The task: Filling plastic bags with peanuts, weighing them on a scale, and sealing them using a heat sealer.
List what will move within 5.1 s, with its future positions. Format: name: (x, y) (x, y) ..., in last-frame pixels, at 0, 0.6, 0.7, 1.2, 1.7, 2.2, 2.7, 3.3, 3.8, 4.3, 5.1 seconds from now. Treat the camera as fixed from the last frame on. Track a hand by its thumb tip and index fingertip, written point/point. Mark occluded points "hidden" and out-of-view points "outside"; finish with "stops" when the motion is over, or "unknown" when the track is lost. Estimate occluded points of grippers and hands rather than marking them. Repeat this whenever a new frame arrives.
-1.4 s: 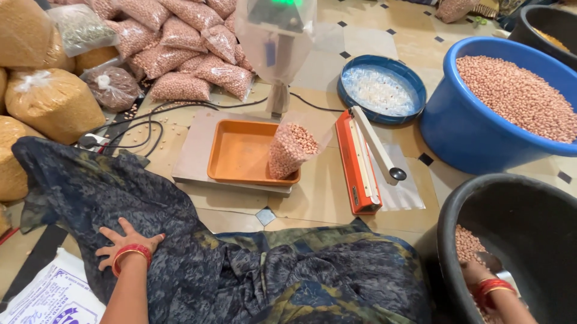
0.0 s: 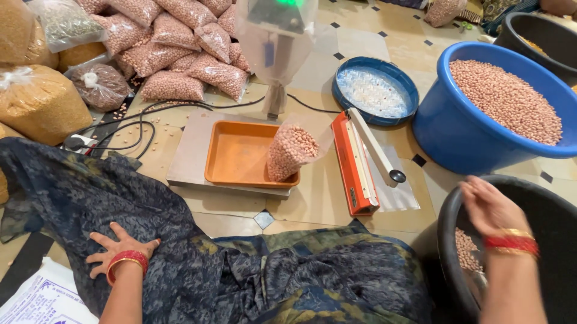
clear plastic bag of peanuts: (289, 153) (289, 153) (289, 153) (289, 153) (296, 143) (294, 143) (292, 145) (339, 190) (346, 197) (331, 197) (324, 201)
left hand: (159, 241)/(110, 223) (158, 239)/(109, 222) (157, 238)/(108, 221) (161, 224)/(137, 208) (303, 172)/(302, 147) (301, 166)/(295, 161) (302, 158)/(288, 161) (359, 156)/(343, 159) (322, 193)/(317, 191) (303, 188)/(304, 187) (290, 187)/(292, 192)
right hand: (480, 184)/(470, 177) (449, 129)/(421, 127) (385, 110)/(370, 107) (326, 203)/(317, 208) (310, 199)/(304, 208) (309, 194)/(304, 203) (310, 194)/(305, 203) (345, 175)/(333, 169) (354, 187)/(349, 188) (341, 192)/(339, 191) (331, 196)/(337, 188)

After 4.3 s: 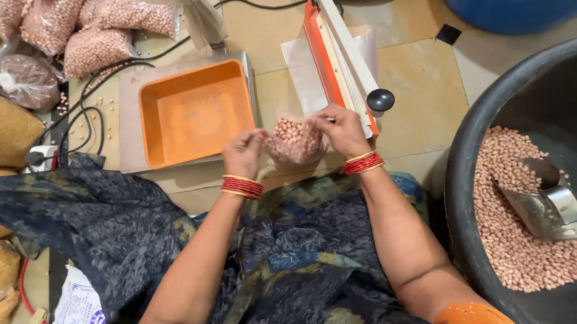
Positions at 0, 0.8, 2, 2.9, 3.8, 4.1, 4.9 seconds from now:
clear plastic bag of peanuts: (294, 140) (284, 149) (313, 106) (311, 98) (305, 96) stops
orange heat sealer with white lever: (341, 69) (341, 69) (341, 69) (340, 72) (335, 64) (331, 61) (346, 65)
left hand: (261, 136)/(264, 133) (253, 135)/(258, 139) (306, 159)/(308, 139) (306, 155)/(309, 134) (227, 222)/(222, 203) (170, 255)/(138, 244) (160, 225)/(103, 230)
right hand: (311, 125)/(312, 123) (289, 142)/(299, 125) (354, 89)/(358, 93) (369, 85)/(370, 69) (362, 73)/(371, 79) (361, 69)/(368, 79) (384, 108)/(379, 104)

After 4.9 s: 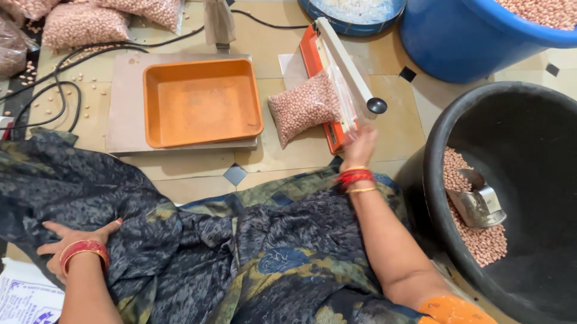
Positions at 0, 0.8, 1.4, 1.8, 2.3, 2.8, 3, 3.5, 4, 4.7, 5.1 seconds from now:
clear plastic bag of peanuts: (305, 107) (309, 106) (290, 237) (284, 242) hidden hidden hidden hidden hidden hidden hidden
clear plastic bag: hidden (374, 113) (374, 113) (374, 113) (374, 113) (374, 113) (374, 113) (384, 115) (398, 127) (280, 233) (266, 252)
left hand: (121, 223)/(38, 226) (133, 218)/(78, 209) (271, 215)/(267, 201) (277, 238)/(284, 223) outside (139, 191)/(133, 185) (147, 187)/(142, 182) (153, 183)/(151, 180) (268, 189)/(266, 182) (305, 245)/(290, 247) (295, 227)/(272, 245)
right hand: (366, 125)/(359, 123) (313, 116)/(313, 131) (338, 197)/(324, 179) (302, 222)/(287, 233) outside (385, 142)/(380, 141) (406, 122)/(409, 119) (403, 119)/(404, 126) (393, 154)/(405, 142) (333, 201)/(340, 171) (315, 225)/(316, 191)

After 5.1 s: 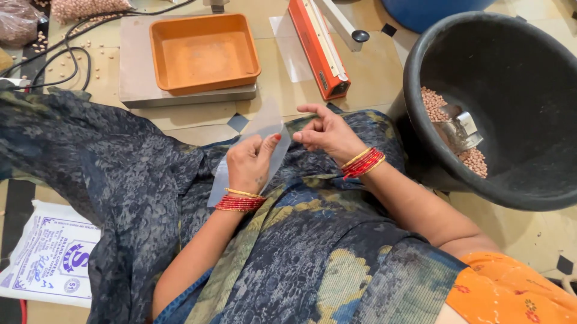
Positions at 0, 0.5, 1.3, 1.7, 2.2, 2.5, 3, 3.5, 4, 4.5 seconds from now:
clear plastic bag: (252, 148) (250, 150) (280, 145) (330, 120) (409, 86) (413, 97) (408, 96) (343, 118) (318, 94) (313, 98)
steel scoop with handle: (457, 130) (457, 130) (457, 130) (436, 126) (449, 152) (540, 172) (436, 179) (464, 117) (502, 92) (370, 91)
large black plastic tub: (494, 110) (494, 110) (494, 110) (494, 110) (535, 158) (535, 169) (528, 169) (496, 121) stops
left hand: (279, 137)/(260, 159) (286, 156)/(279, 165) (257, 159)/(266, 133) (301, 131)/(307, 99) (429, 136)/(421, 109) (436, 153)/(429, 121) (437, 150)/(428, 113) (315, 116)/(329, 94) (302, 97)/(314, 74) (331, 112)/(336, 81)
right hand: (297, 136)/(297, 111) (290, 143)/(296, 99) (365, 106)/(358, 93) (435, 129)/(455, 126) (414, 170)/(419, 168) (480, 192)/(490, 186) (437, 166)/(435, 168) (506, 118)/(506, 124) (576, 96)/(576, 106) (373, 97)/(382, 96)

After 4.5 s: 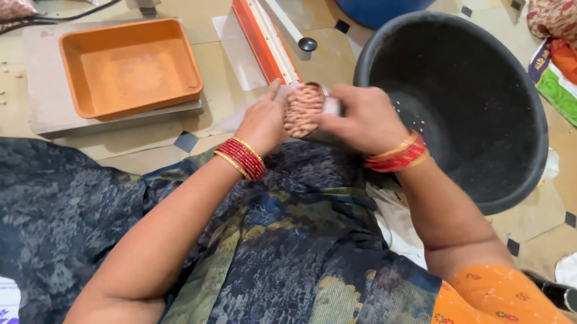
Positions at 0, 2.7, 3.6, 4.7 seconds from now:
clear plastic bag: (261, 112) (181, 42) stops
steel scoop with handle: (311, 112) hidden (452, 169) (391, 132)
large black plastic tub: (453, 112) (453, 112) (468, 168) (458, 147)
left hand: (283, 125)/(285, 92) outside (380, 163)/(366, 134) (371, 152)/(358, 127)

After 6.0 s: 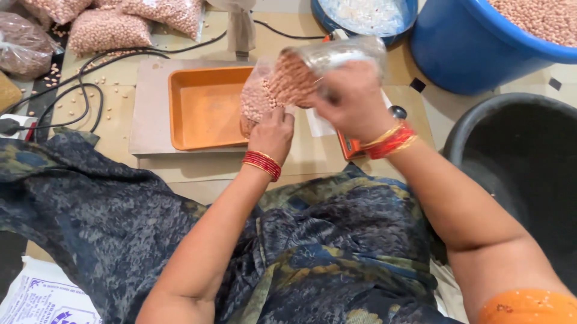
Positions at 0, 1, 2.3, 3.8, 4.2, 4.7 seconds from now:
steel scoop with handle: (326, 67) (488, 246) hidden hidden hidden hidden
left hand: (285, 124)/(284, 121) (148, 213)/(124, 200) (130, 221)/(61, 223) (135, 201)/(72, 201) (134, 202)/(70, 201) (132, 207)/(68, 207)
right hand: (318, 97)/(332, 90) (502, 233)/(506, 237) (270, 89)/(269, 84) (455, 197)/(457, 197) (458, 201)/(457, 201) (458, 202)/(455, 202)

